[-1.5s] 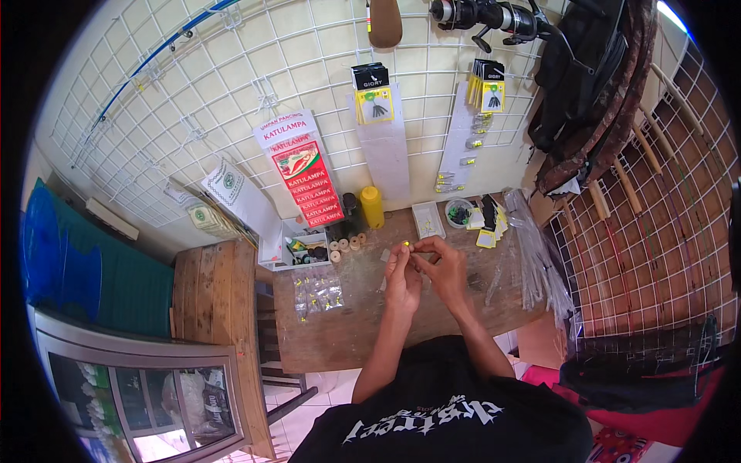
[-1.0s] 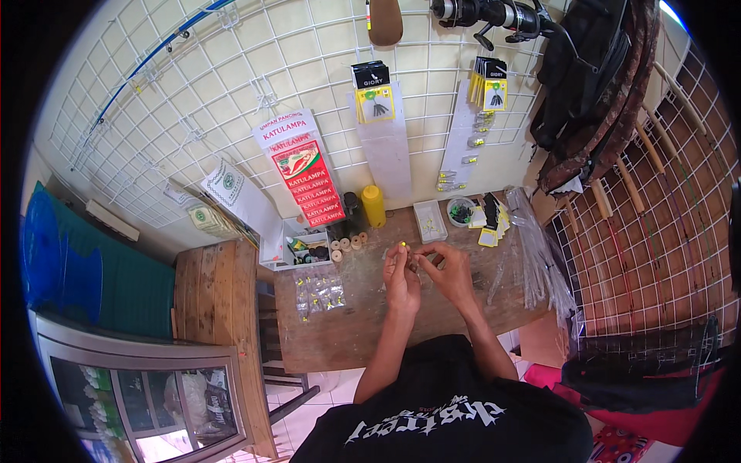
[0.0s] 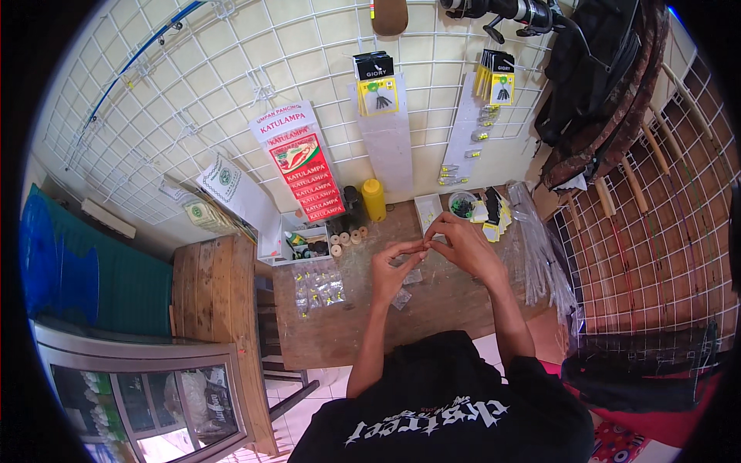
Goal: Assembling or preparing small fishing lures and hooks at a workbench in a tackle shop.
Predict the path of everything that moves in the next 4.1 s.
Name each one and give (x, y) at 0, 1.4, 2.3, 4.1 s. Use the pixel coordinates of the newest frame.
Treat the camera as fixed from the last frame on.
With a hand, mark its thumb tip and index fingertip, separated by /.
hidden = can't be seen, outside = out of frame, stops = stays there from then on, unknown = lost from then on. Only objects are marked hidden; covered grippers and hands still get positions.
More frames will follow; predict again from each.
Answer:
fishing hook rig with yellow beads: (424, 244) (392, 264) (379, 261) (412, 271)
left hand: (424, 256)/(420, 241) (389, 265)/(386, 256) (370, 261)/(372, 256) (405, 272)/(395, 264)
right hand: (433, 244)/(434, 239) (433, 222)/(432, 219) (426, 214)/(427, 210) (418, 276)/(418, 264)

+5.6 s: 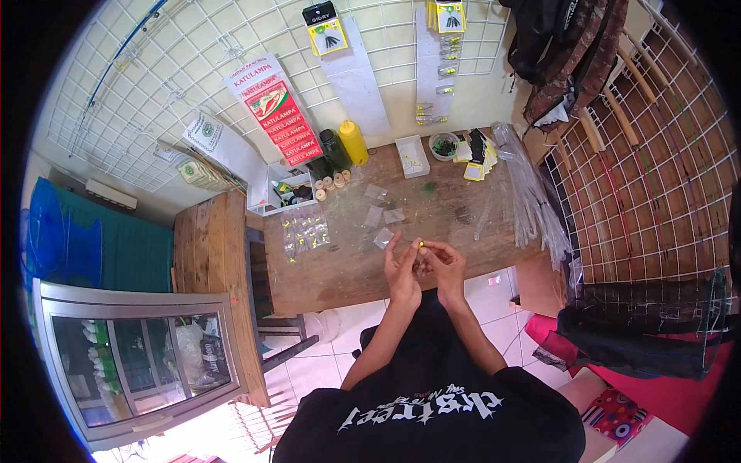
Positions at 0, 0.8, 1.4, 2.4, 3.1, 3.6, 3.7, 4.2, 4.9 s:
fishing hook rig with yellow beads: (421, 244) (431, 261) (411, 264) (401, 226) (410, 204) (411, 202) (411, 204) (407, 204) (406, 213)
left hand: (416, 246)/(400, 234) (427, 256)/(392, 214) (414, 260)/(389, 198) (398, 240)/(396, 228) (408, 206)/(404, 200) (409, 213)/(405, 207) (407, 214)/(404, 207) (401, 214)/(398, 208) (399, 218)/(401, 217)
right hand: (422, 250)/(423, 243) (441, 242)/(438, 235) (420, 256)/(414, 251) (409, 215)/(407, 210) (414, 191)/(412, 184) (421, 196)/(420, 191) (422, 200)/(421, 194) (424, 195)/(421, 191) (417, 190)/(414, 183)

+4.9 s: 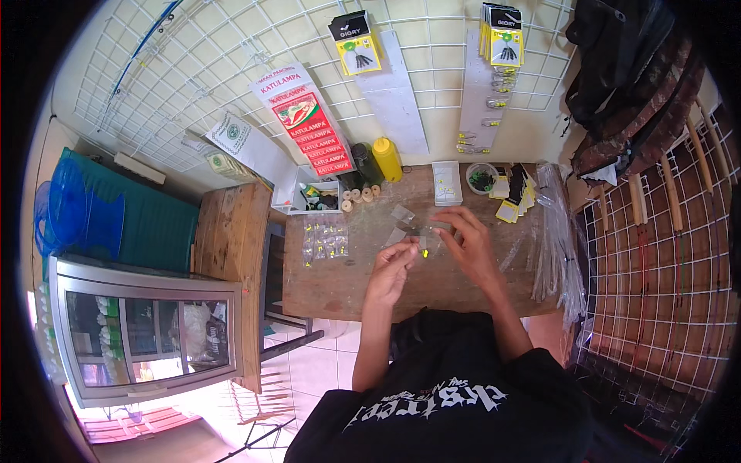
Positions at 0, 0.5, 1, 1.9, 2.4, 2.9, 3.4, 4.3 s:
fishing hook rig with yellow beads: (424, 252) (429, 257) (436, 263) (447, 251) (447, 247) (433, 245) (429, 243) (422, 238)
left hand: (416, 254)/(419, 253) (420, 253)/(424, 251) (429, 262)/(430, 261) (389, 242)/(387, 239) (433, 258)/(433, 246) (428, 247)/(427, 245) (424, 246)/(421, 240) (421, 240)/(413, 229)
right hand: (439, 233)/(437, 225) (434, 259)/(432, 247) (438, 267)/(435, 263) (445, 257)/(446, 251) (448, 253)/(447, 245) (443, 250)/(443, 243) (442, 247)/(443, 241) (440, 242)/(436, 232)

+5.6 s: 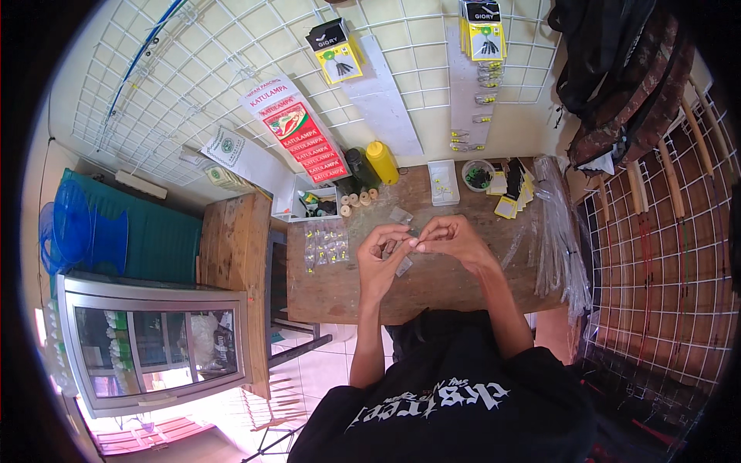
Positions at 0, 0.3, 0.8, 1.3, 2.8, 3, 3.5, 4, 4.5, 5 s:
fishing hook rig with yellow beads: (416, 242) (412, 239) (410, 240) (410, 243) (408, 240) (407, 240) (412, 257) (414, 270) (410, 284) (405, 287)
left hand: (414, 242)/(405, 229) (408, 237)/(397, 228) (405, 238)/(395, 232) (405, 241)/(396, 234) (400, 238)/(392, 232) (398, 241)/(390, 232) (412, 264)/(410, 252) (412, 274)/(409, 270) (404, 288)/(400, 284) (392, 280)/(389, 278)
right hand: (420, 251)/(421, 244) (420, 247)/(419, 239) (419, 248)/(417, 240) (417, 251)/(420, 243) (416, 249)/(416, 244) (417, 249)/(417, 243) (416, 265)/(416, 258) (416, 276)/(418, 269) (409, 290)/(410, 283) (410, 290)/(412, 285)

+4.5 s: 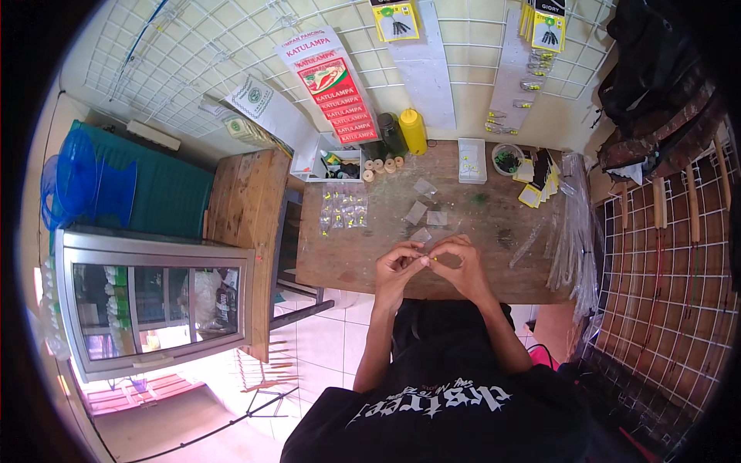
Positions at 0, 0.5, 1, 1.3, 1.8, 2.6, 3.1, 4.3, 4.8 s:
fishing hook rig with yellow beads: (431, 258) (423, 261) (465, 257) (461, 253) (454, 233) (445, 209) (441, 228) hidden hidden
left hand: (424, 261)/(421, 257) (411, 253)/(408, 250) (433, 244)/(425, 224) (430, 242)/(423, 226) (430, 236)/(424, 217) (437, 238)/(424, 213) (441, 243)/(431, 205) stops
right hand: (430, 265)/(432, 257) (428, 265)/(431, 260) (466, 263)/(469, 262) (463, 258)/(466, 258) (455, 239)/(460, 237) (447, 220)/(450, 214) (444, 225)/(443, 222) (438, 236)/(437, 227) (431, 245)/(437, 234)

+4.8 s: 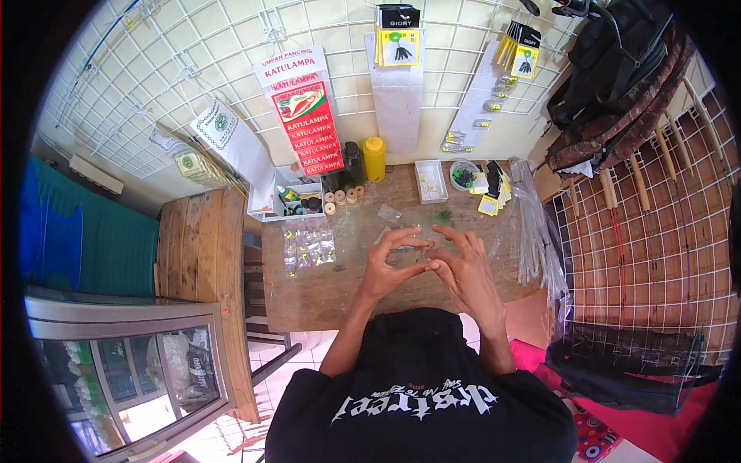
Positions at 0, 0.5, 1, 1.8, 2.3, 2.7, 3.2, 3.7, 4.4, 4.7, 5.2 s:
fishing hook rig with yellow beads: hidden (415, 268) (407, 275) (405, 283) (406, 285) (410, 285) (407, 287) (403, 287) (401, 285) (419, 269) (435, 241)
small clear plastic bag: (425, 257) (414, 258) (406, 263) (405, 274) (405, 275) (408, 276) (405, 280) (403, 278) (402, 272) (415, 259) (423, 242)
left hand: (428, 266)/(414, 228) (410, 259)/(406, 219) (393, 254)/(405, 218) (404, 262)/(408, 221) (401, 264)/(410, 223) (397, 274)/(407, 221) (401, 285)/(408, 222) (402, 280)/(412, 222) (390, 261)/(414, 221) (406, 254)/(415, 231) (426, 255)/(417, 231)
right hand: (432, 264)/(433, 254) (449, 246)/(436, 240) (434, 242)/(424, 241) (422, 257)/(411, 253) (436, 244)/(422, 252) (425, 271)/(423, 245) (410, 292)/(413, 255) (410, 278)/(412, 235) (421, 266)/(423, 249) (427, 259)/(430, 251) (434, 245)/(439, 237)

